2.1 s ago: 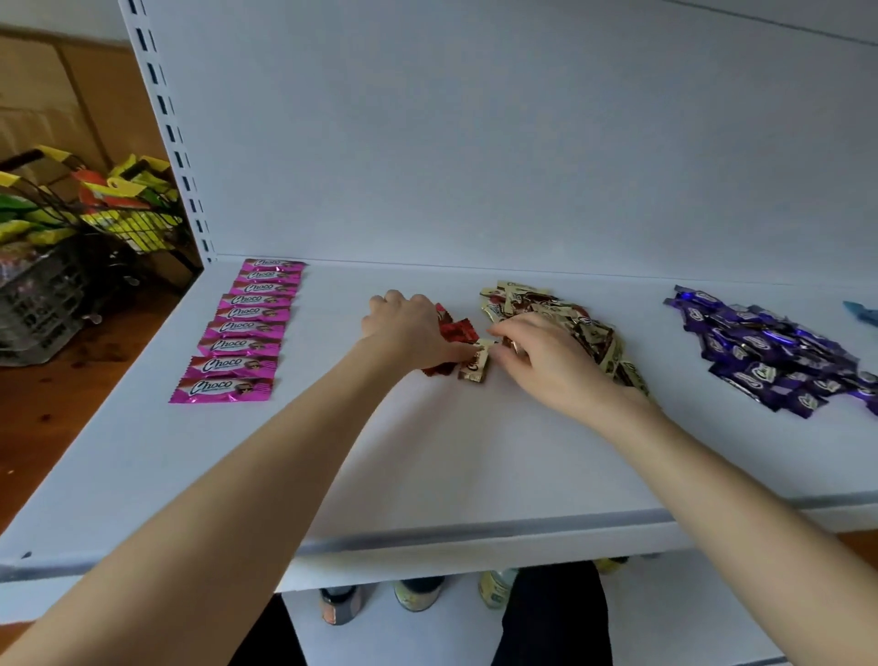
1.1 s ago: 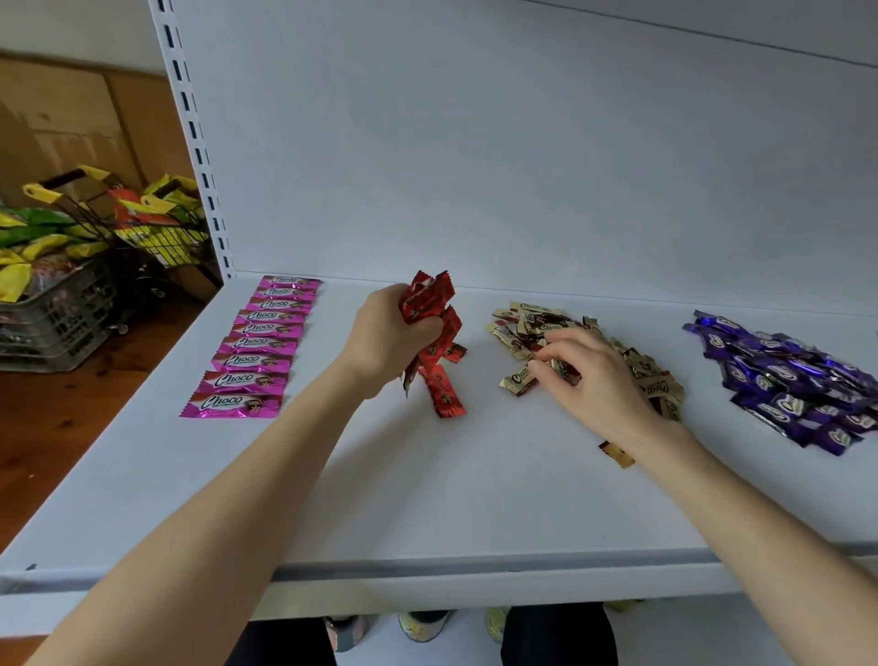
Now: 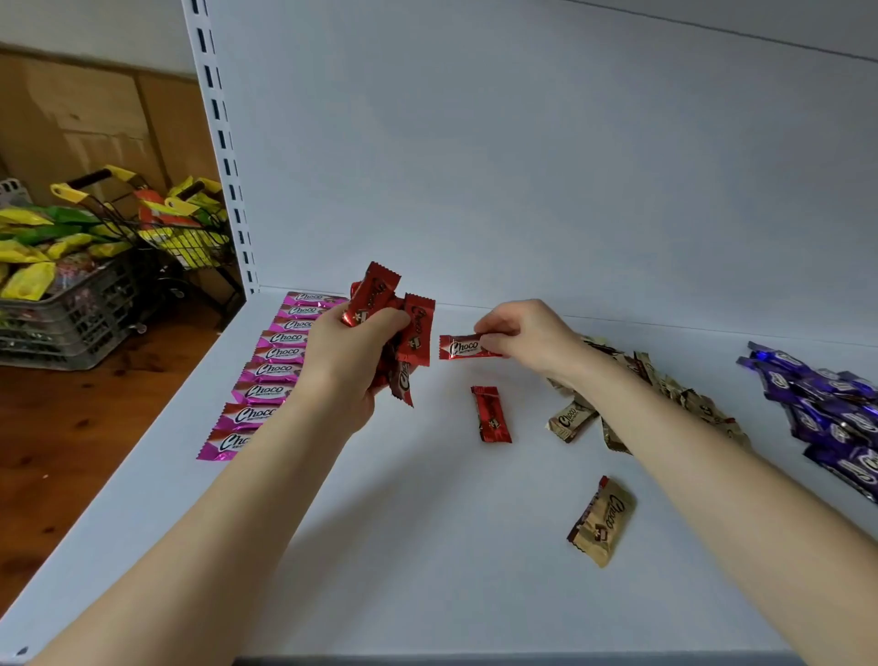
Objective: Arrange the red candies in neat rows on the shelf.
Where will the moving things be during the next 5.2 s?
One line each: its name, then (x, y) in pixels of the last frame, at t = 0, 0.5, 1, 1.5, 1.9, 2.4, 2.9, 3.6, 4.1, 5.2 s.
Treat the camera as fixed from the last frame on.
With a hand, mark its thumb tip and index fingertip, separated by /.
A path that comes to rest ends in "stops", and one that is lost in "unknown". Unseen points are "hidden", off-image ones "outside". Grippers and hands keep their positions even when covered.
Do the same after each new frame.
bunch of red candies: (386, 330) (384, 367) (364, 394) (356, 399) (366, 399) (366, 398) (367, 399) (353, 399) (336, 395) (313, 388)
red Choco candy: (468, 346) (445, 330) (400, 307) (389, 306) stops
red Choco candy: (417, 330) (415, 357) (399, 388) (393, 388) (408, 387) (428, 316) (430, 327) (433, 360) (409, 349) (385, 317)
red Choco candy: hidden hidden hidden hidden hidden (397, 364) (401, 368) (386, 375) (364, 368) (339, 357)
left hand: (407, 314)/(404, 314) (411, 348)/(405, 348) (392, 371)/(387, 370) (386, 371)/(382, 373) (399, 371)/(393, 367) (388, 366)/(385, 358) (391, 373)/(391, 365) (376, 374)/(375, 368) (353, 368)/(352, 361) (327, 358)/(324, 350)
right hand: (481, 340)/(470, 331) (471, 333)/(450, 335) (420, 318)/(414, 324) (410, 314)/(396, 308) (402, 331)/(398, 346) (448, 297)/(449, 297) (443, 347)/(440, 318) (427, 321)/(445, 326) (421, 355)/(418, 350) (410, 318)/(397, 319)

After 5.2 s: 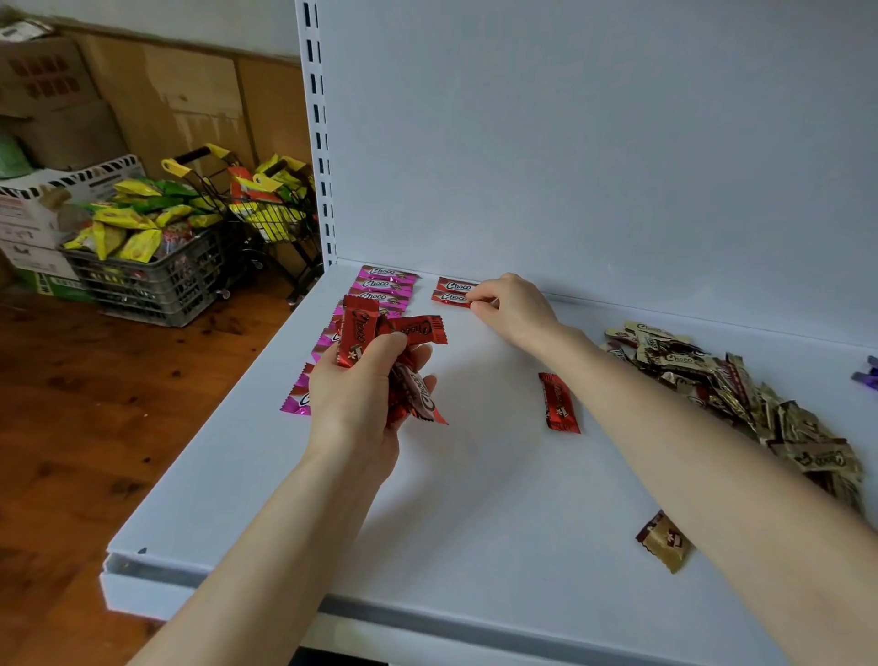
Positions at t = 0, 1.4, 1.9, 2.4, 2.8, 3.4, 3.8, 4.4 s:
bunch of red candies: (388, 357) (425, 347) (391, 342) (379, 294) (365, 299) (355, 301) (366, 304) (394, 327)
red Choco candy: (558, 402) (550, 363) (494, 353) (471, 338) (456, 318) stops
red Choco candy: (414, 330) (457, 331) (419, 315) (404, 269) (388, 272) (374, 272) (387, 272) (444, 275)
left hand: (403, 329)/(401, 321) (441, 328)/(445, 324) (405, 317)/(408, 308) (396, 270)/(388, 267) (380, 275)/(371, 274) (369, 273)/(359, 274) (382, 283)/(375, 279) (436, 291)/(431, 298)
right hand: (480, 299)/(466, 299) (552, 366)/(560, 343) (490, 354)/(485, 340) (491, 338)/(483, 336) (480, 319)/(467, 319) (475, 314)/(465, 313) (494, 285)/(487, 287) (474, 296)/(465, 299)

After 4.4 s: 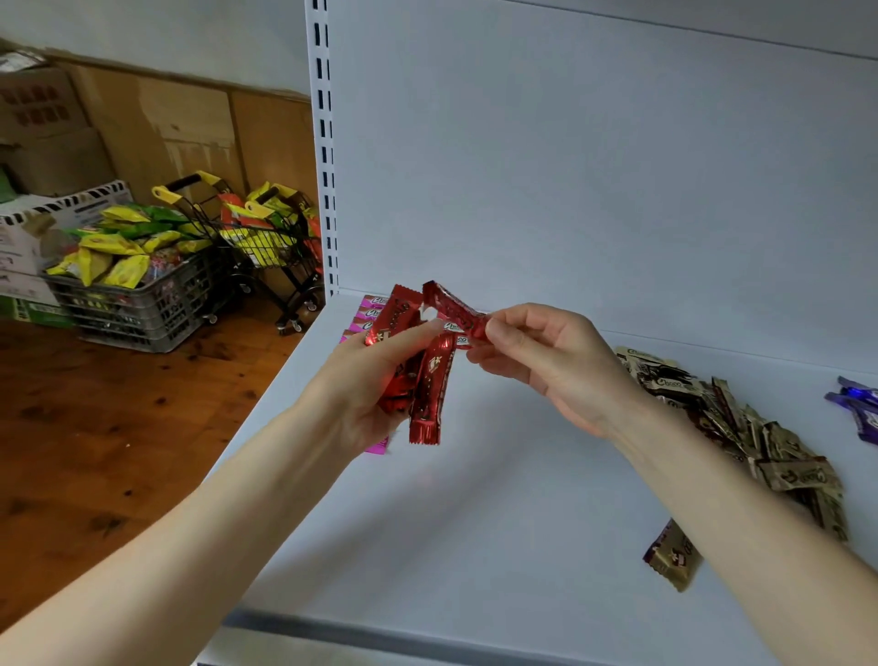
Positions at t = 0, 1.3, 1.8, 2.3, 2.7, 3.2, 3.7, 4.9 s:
bunch of red candies: (409, 360) (396, 374) (392, 373) (379, 371) (372, 369) (369, 370) (372, 370) (359, 357)
red Choco candy: (456, 310) (498, 428) (490, 406) (465, 374) (455, 356) stops
red Choco candy: (431, 391) (424, 401) (420, 400) (408, 391) (400, 386) (400, 385) (401, 384) (462, 377)
left hand: (448, 326)/(443, 332) (425, 337)/(417, 338) (419, 338)/(411, 343) (399, 330)/(388, 333) (389, 324)/(379, 333) (388, 324)/(379, 332) (387, 323)/(377, 331) (376, 306)/(370, 312)
right hand: (483, 330)/(475, 333) (512, 385)/(532, 396) (497, 420)/(493, 402) (487, 373)/(473, 366) (472, 358)/(461, 352) (473, 357)/(461, 348) (482, 341)/(474, 332) (491, 364)/(492, 355)

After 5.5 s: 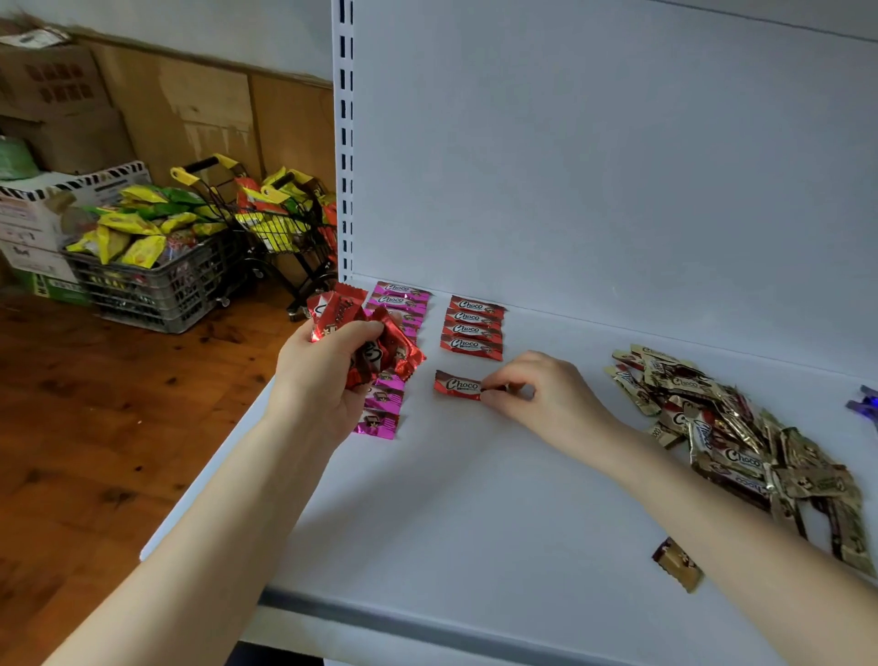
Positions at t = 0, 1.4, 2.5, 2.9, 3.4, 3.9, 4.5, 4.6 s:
bunch of red candies: (364, 338) (375, 337) (363, 352) (370, 356) (374, 359) (392, 364) (416, 389) (416, 385)
red Choco candy: (464, 386) hidden (468, 362) stops
red Choco candy: (397, 343) (432, 339) (478, 397) (465, 393) (460, 378) (475, 386) stops
red Choco candy: hidden hidden hidden hidden hidden (415, 321) (478, 352) (481, 349)
left hand: (382, 322)/(365, 310) (416, 319)/(398, 307) (394, 319)/(389, 318) (399, 330)/(389, 321) (402, 306)/(395, 315) (428, 343)/(430, 332) (463, 365)/(463, 349) (454, 356)/(462, 345)
right hand: (481, 393)/(475, 389) (458, 344)/(456, 342) (486, 402)/(481, 383) (477, 393)/(470, 392) (476, 377)/(471, 379) (490, 310)/(486, 319) (483, 320)/(476, 333) (491, 325)/(484, 337)

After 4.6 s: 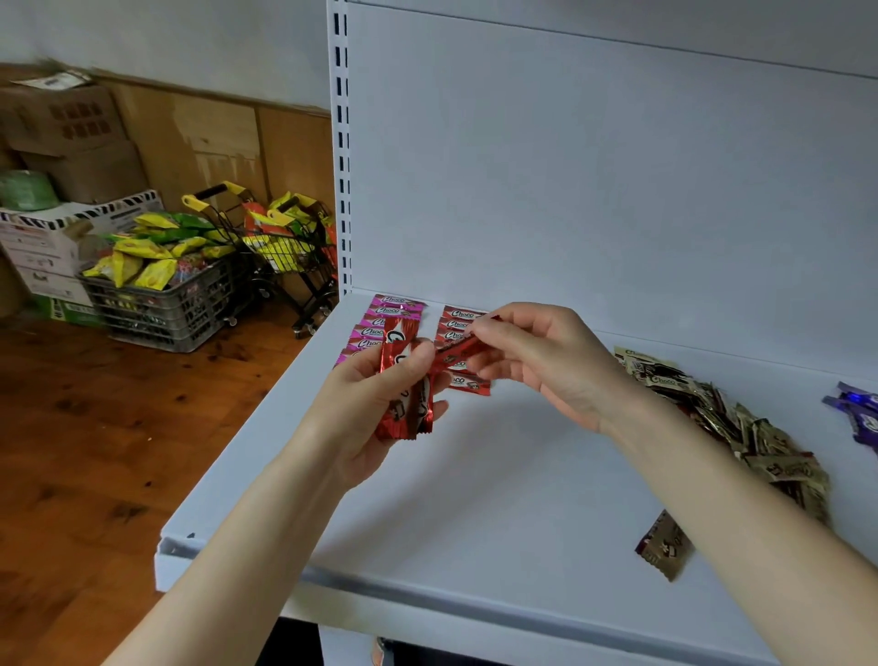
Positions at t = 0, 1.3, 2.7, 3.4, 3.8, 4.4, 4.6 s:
bunch of red candies: (403, 380) (368, 365) (357, 354) (380, 372) (358, 372) (357, 373) (351, 370)
red Choco candy: (462, 347) (470, 436) (450, 399) stops
red Choco candy: hidden hidden (393, 347) (447, 370) (470, 451) (458, 455) (454, 442)
left hand: (435, 352)/(445, 345) (388, 343)/(382, 331) (377, 333)/(376, 320) (407, 353)/(411, 346) (377, 342)/(381, 340) (375, 361)/(371, 337) (372, 353)/(369, 332)
right hand: (471, 326)/(464, 337) (466, 426)/(470, 421) (474, 390)/(460, 379) (470, 372)/(465, 366) (463, 457)/(481, 466) (465, 457)/(463, 450) (471, 447)/(457, 433)

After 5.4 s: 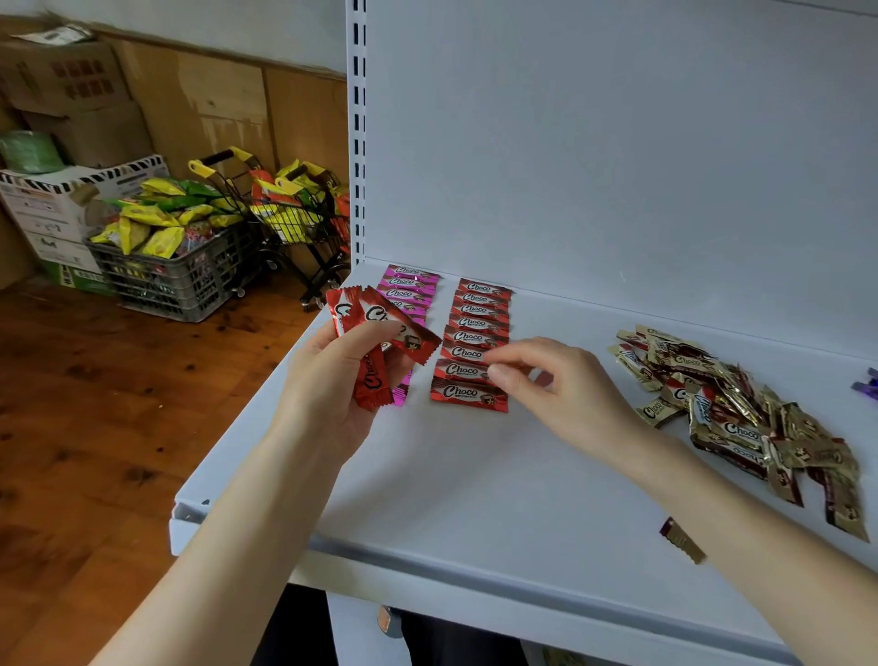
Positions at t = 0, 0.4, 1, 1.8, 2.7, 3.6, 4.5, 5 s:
bunch of red candies: (362, 346) (408, 371) (389, 400) (334, 356) (372, 361) (365, 371) (351, 366) (364, 375)
red Choco candy: (402, 327) (467, 349) (471, 380) (458, 419) stops
red Choco candy: hidden hidden hidden (371, 385) (447, 388) (468, 497) (454, 447) (452, 445)
left hand: (404, 326)/(398, 313) (449, 337)/(460, 337) (427, 362)/(441, 364) (364, 337)/(375, 324) (419, 377)/(427, 363) (386, 347)/(410, 358) (363, 346)/(379, 340) (367, 354)/(365, 343)
right hand: (488, 367)/(474, 357) (493, 356)/(493, 361) (493, 385)/(495, 367) (472, 424)/(462, 419) (467, 403)/(464, 379) (447, 498)/(455, 479) (470, 452)/(450, 430) (471, 448)/(453, 419)

